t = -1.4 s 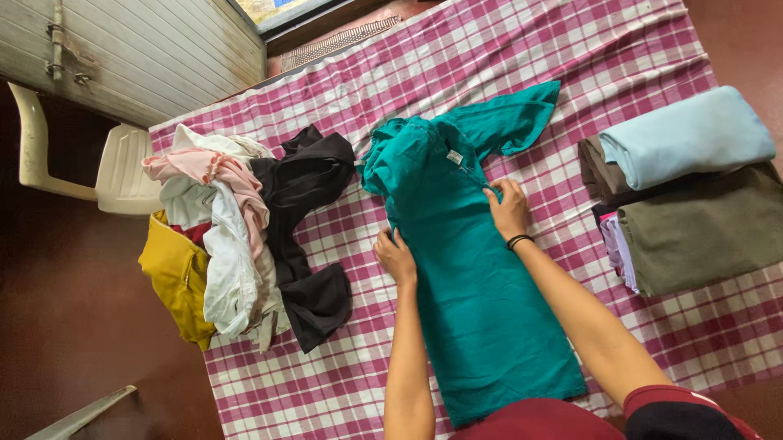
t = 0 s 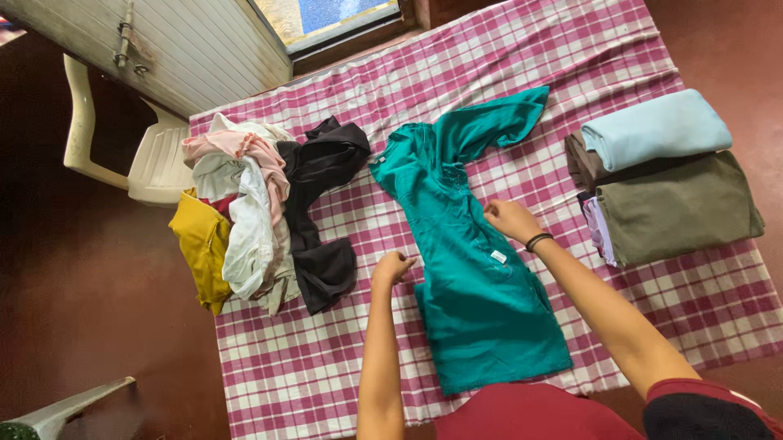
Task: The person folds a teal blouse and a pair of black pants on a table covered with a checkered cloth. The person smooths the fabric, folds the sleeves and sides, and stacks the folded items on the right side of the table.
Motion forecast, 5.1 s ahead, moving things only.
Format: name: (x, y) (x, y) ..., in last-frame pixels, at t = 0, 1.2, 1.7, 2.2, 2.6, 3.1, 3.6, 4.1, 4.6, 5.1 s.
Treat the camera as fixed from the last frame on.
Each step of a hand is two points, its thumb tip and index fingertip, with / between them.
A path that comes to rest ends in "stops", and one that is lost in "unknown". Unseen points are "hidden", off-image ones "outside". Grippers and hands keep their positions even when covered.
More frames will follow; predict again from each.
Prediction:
teal blouse: (471, 257) (458, 236) (454, 240) (452, 249) (462, 270) (465, 278) (460, 263) (456, 252) (450, 250) (453, 246)
left hand: (414, 261)/(405, 269) (430, 214)/(420, 194) (415, 231)/(397, 213) (405, 226)/(384, 210) (417, 271)/(421, 262) (408, 216)/(405, 206) (428, 193)/(422, 177) (382, 189)/(377, 185) (380, 187)/(375, 186) (384, 198)/(384, 190)
right hand: (484, 215)/(485, 211) (438, 217)/(434, 201) (461, 223)/(471, 196) (463, 200)/(470, 183) (487, 244)/(488, 237) (513, 193)/(511, 186) (507, 145)/(533, 111) (560, 147)/(564, 140) (541, 144)/(551, 135) (569, 112)/(586, 100)

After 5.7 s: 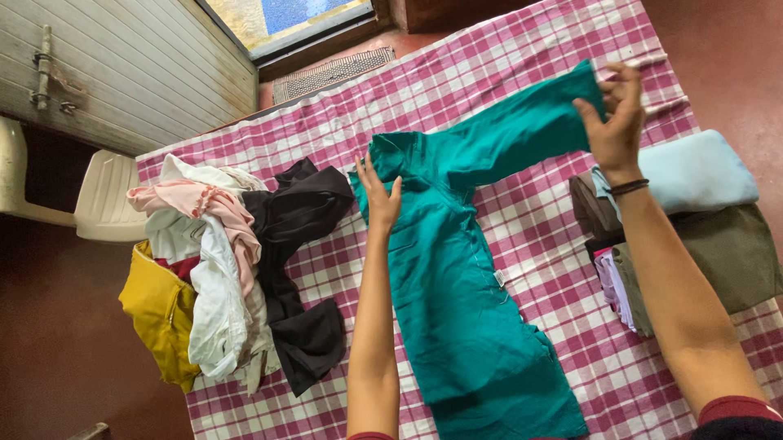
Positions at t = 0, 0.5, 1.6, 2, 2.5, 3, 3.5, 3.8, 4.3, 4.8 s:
teal blouse: (453, 275) (467, 316) (473, 324) (466, 309) (464, 296) (459, 291) (460, 280) (474, 303) (481, 334) (486, 336)
left hand: (398, 178)/(368, 155) (393, 271)/(407, 267) (432, 301)/(426, 291) (466, 293)/(452, 267) (476, 294)/(465, 265) (478, 291)/(467, 264) (443, 264)/(436, 247) (393, 260)/(407, 246) (411, 287)/(393, 269) (401, 291)/(392, 268)
right hand: (575, 103)/(606, 67) (444, 345)/(425, 328) (482, 283)/(491, 271) (421, 286)/(410, 261) (416, 229)/(408, 200) (407, 192)/(408, 181) (406, 159)/(406, 143) (439, 223)/(431, 206) (476, 352)/(453, 334) (470, 375)/(459, 363)

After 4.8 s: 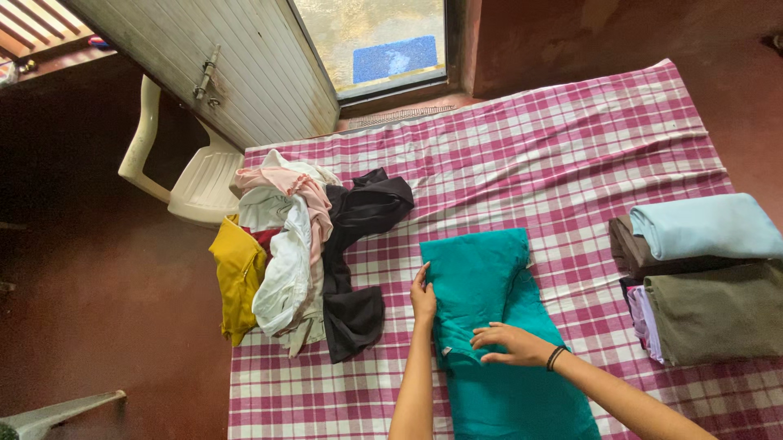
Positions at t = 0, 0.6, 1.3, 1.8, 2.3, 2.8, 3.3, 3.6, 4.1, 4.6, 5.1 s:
teal blouse: (504, 332) (492, 322) (494, 318) (499, 324) (504, 320) (505, 340) (499, 337) (499, 337) (500, 340) (493, 330) (504, 339)
left hand: (431, 281)/(427, 258) (477, 291)/(459, 267) (479, 291)/(460, 268) (478, 289)/(462, 268) (452, 269)/(455, 263) (435, 250)/(436, 247) (437, 278)/(430, 248) (437, 277)/(431, 249) (435, 272)/(425, 252) (472, 267)/(462, 243) (457, 272)/(438, 250)
right hand: (484, 362)/(476, 351) (459, 277)/(452, 256) (460, 256)/(456, 233) (473, 254)/(469, 238) (477, 212)/(472, 201) (493, 291)/(479, 281) (509, 239)/(502, 231) (518, 232)/(507, 229) (532, 219)/(531, 222) (463, 260)/(463, 237) (492, 255)/(505, 229)

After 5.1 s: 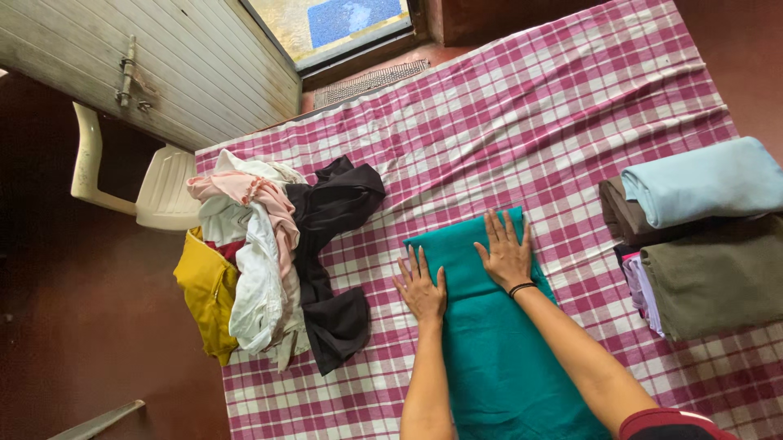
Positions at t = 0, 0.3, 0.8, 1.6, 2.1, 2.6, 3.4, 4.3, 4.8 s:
teal blouse: (499, 330) (492, 335) (498, 333) (483, 305) (492, 325) stops
left hand: (442, 267)/(419, 247) (419, 281)/(395, 264) (427, 264)/(420, 261) (411, 247)/(407, 239) (422, 288)/(401, 274) (448, 281)/(436, 262) (445, 285)/(429, 264) stops
right hand: (475, 243)/(486, 214) (512, 243)/(527, 216) (497, 240)/(513, 222) (512, 223)/(506, 209) (522, 259)/(521, 251) (517, 239)/(524, 236) (513, 233)/(522, 233) (460, 276)/(460, 251) (506, 269)/(511, 244)

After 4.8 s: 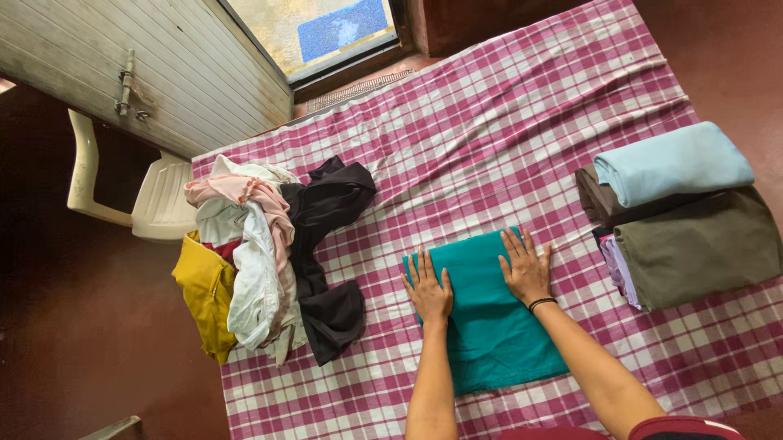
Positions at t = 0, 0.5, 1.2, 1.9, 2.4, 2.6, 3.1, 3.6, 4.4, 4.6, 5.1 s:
teal blouse: (487, 312) (489, 311) (489, 310) (478, 281) (481, 291) stops
left hand: (445, 269)/(425, 251) (430, 290)/(413, 271) (420, 284)/(407, 281) (415, 277)/(416, 272) (428, 302)/(411, 288) (410, 293)/(406, 288) (408, 278)/(407, 283) (409, 279)/(407, 284) (459, 293)/(447, 270) (456, 300)/(438, 277) (409, 299)/(393, 292)
right hand: (499, 256)/(503, 231) (506, 257)/(509, 231) (512, 254)/(530, 237) (521, 250)/(512, 237) (537, 266)/(525, 258) (538, 252)/(537, 247) (523, 248)/(531, 251) (533, 245)/(536, 246) (470, 290)/(473, 261) (494, 283)/(502, 255) (531, 260)/(545, 243)

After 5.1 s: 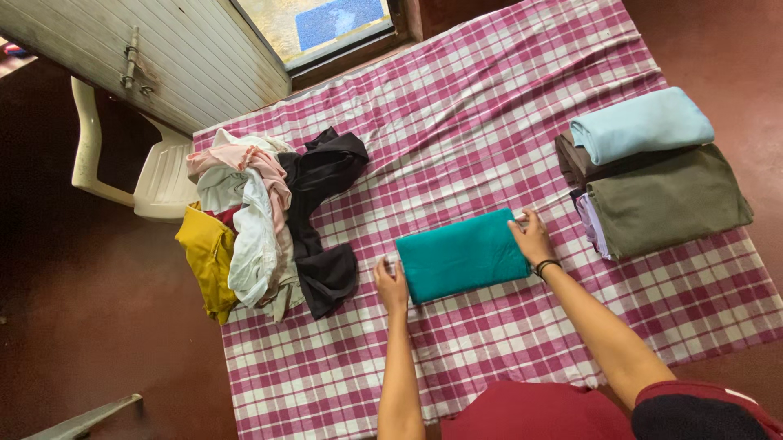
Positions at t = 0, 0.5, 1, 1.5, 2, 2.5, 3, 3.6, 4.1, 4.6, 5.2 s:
teal blouse: (462, 255) (459, 229) (462, 247) (462, 245) (462, 245) (449, 221) (459, 239) (462, 244) (459, 247) (465, 250) (622, 199)
left hand: (398, 261)/(383, 257) (409, 253)/(407, 247) (446, 259)/(446, 241) (443, 251)/(431, 227) (426, 248)/(414, 231) (402, 236)/(396, 228) (426, 276)/(420, 271) (435, 257)/(416, 239) (413, 259)/(398, 259) (411, 259)/(410, 261) (555, 203)/(543, 186)
right hand: (510, 223)/(524, 208) (509, 224)/(508, 212) (459, 247)/(452, 232) (451, 243)/(450, 219) (482, 227)/(482, 201) (495, 197)/(487, 188) (516, 245)/(507, 240) (470, 243)/(476, 216) (497, 219)/(515, 213) (513, 220)/(523, 212) (698, 154)/(702, 146)

